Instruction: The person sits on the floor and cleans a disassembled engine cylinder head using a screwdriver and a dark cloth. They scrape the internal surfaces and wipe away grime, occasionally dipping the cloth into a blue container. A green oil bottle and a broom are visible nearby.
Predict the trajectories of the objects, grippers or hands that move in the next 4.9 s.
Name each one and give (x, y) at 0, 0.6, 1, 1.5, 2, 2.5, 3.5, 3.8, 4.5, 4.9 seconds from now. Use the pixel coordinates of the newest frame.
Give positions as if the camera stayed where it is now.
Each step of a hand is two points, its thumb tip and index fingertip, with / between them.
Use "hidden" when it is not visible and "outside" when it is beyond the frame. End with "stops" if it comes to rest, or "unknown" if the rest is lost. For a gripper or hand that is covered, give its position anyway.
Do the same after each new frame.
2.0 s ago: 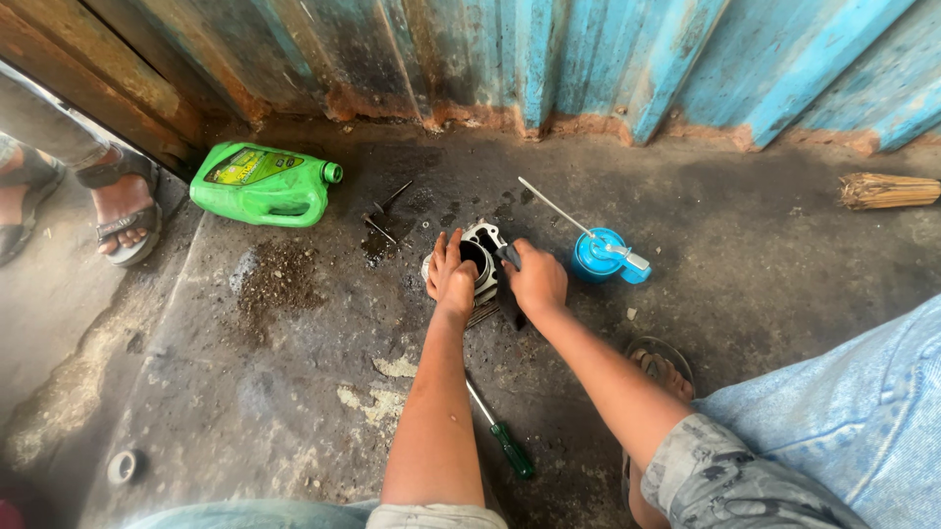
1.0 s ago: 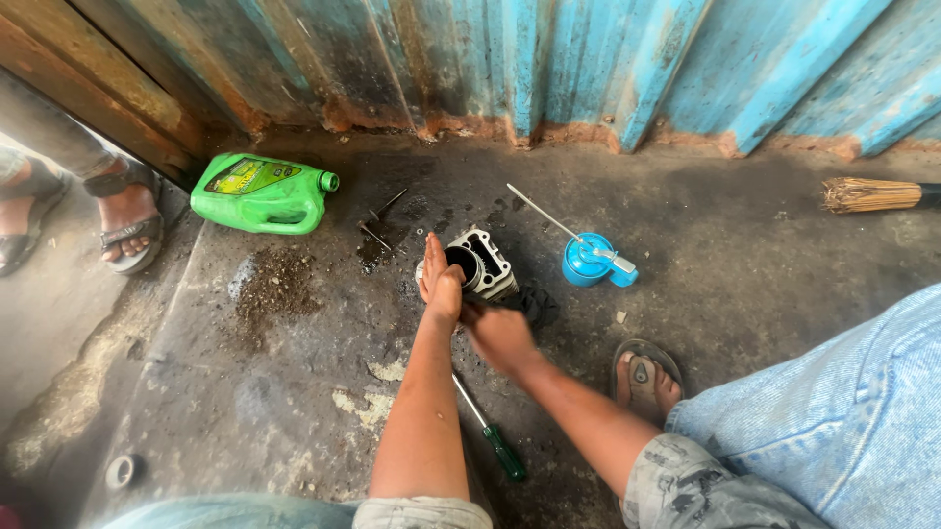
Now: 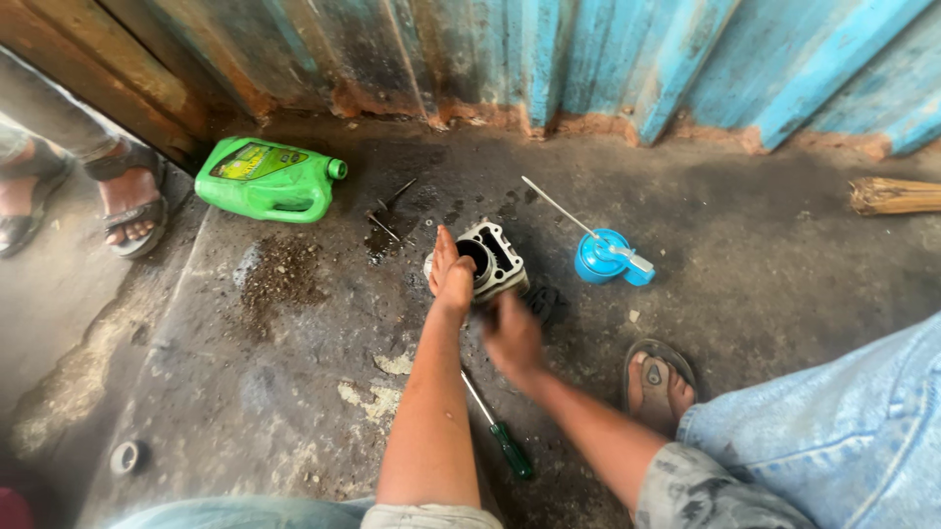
right hand: (485, 317)/(493, 304) (468, 324)/(478, 293) (493, 329)/(489, 294) (538, 306)/(545, 270) (481, 333)/(478, 298) (488, 327)/(477, 296) (514, 312)/(496, 289) (508, 313)/(504, 277) (489, 325)/(477, 295) (491, 327)/(480, 297)

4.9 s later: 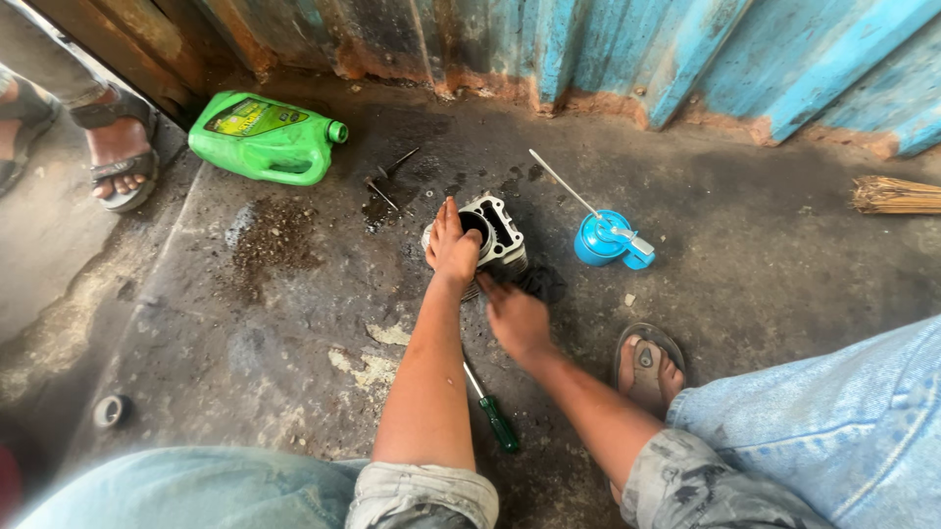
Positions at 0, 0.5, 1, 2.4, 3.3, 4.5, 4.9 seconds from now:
dark cloth: (538, 284) (535, 280) (531, 281) (513, 288) (530, 288) (527, 277) (533, 265)
right hand: (489, 304)/(480, 273) (493, 297)/(493, 266) (492, 298)/(489, 272) (525, 286)/(519, 253) (484, 322)/(469, 294) (504, 297)/(503, 289) (547, 246)/(563, 237)

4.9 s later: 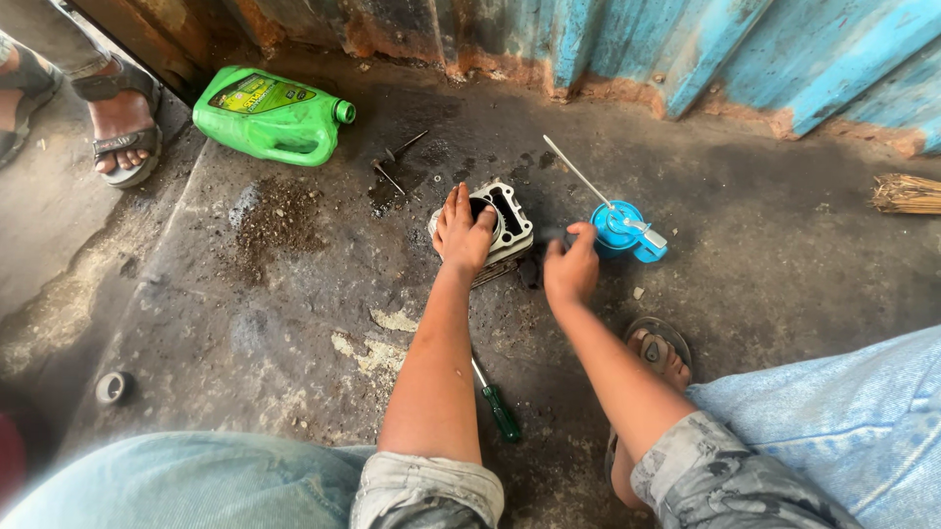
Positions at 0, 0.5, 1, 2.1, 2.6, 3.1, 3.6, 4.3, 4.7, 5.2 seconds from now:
dark cloth: (544, 256) (531, 236) (555, 265) stops
right hand: (559, 237)/(576, 228) (543, 236)/(545, 236) (498, 287)/(487, 272) (533, 279)/(519, 252) (501, 282)/(496, 253) (494, 298)/(489, 263) (519, 288)/(507, 250) (511, 287)/(497, 261) (519, 284)/(513, 249) (512, 293)/(502, 260)

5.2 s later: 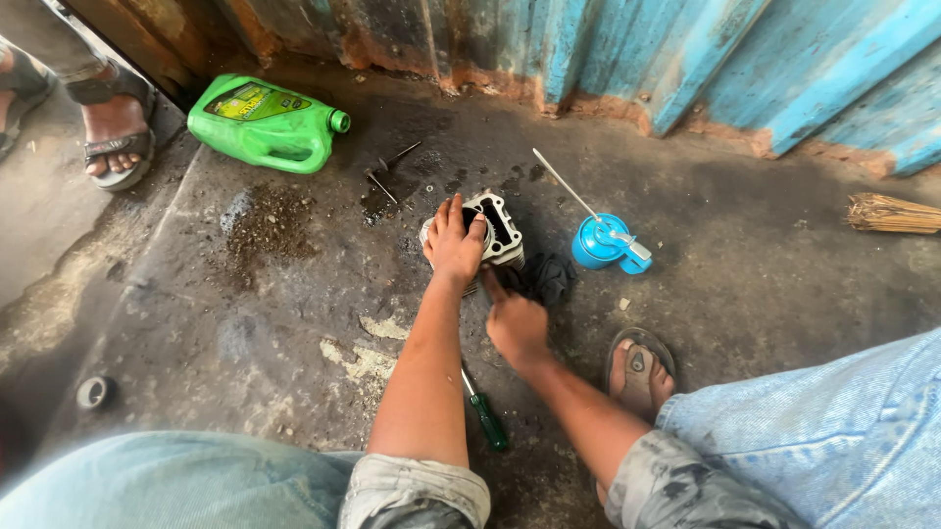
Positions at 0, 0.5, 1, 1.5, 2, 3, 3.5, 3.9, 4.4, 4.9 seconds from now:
dark cloth: (544, 278) (542, 276) (543, 278) (532, 273) (524, 269) (541, 277) (517, 283) (519, 285) (551, 278) (536, 275)
right hand: (504, 303)/(494, 270) (498, 302)/(483, 268) (494, 296)/(483, 273) (511, 264)/(516, 249) (532, 246)/(542, 241) (543, 288)/(518, 270) (523, 266)/(519, 255) (530, 283)/(516, 272) (516, 291)/(510, 273) (523, 278)/(514, 254)

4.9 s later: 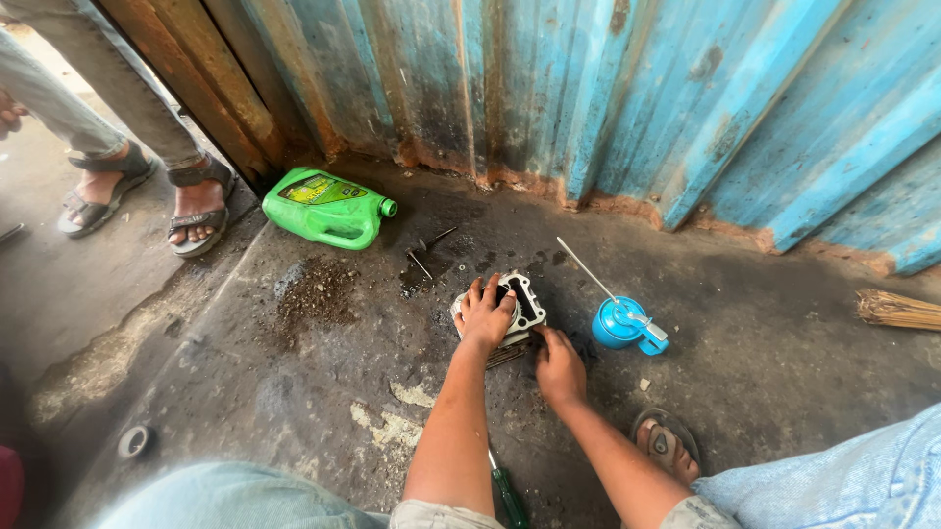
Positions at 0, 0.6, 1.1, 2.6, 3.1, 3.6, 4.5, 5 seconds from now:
right hand: (545, 348)/(537, 326) (544, 354)/(539, 325) (545, 360)/(542, 325) (506, 370)/(502, 342) (511, 372)/(507, 335) (517, 359)/(507, 345) (522, 349)/(521, 347) (524, 366)/(519, 332)

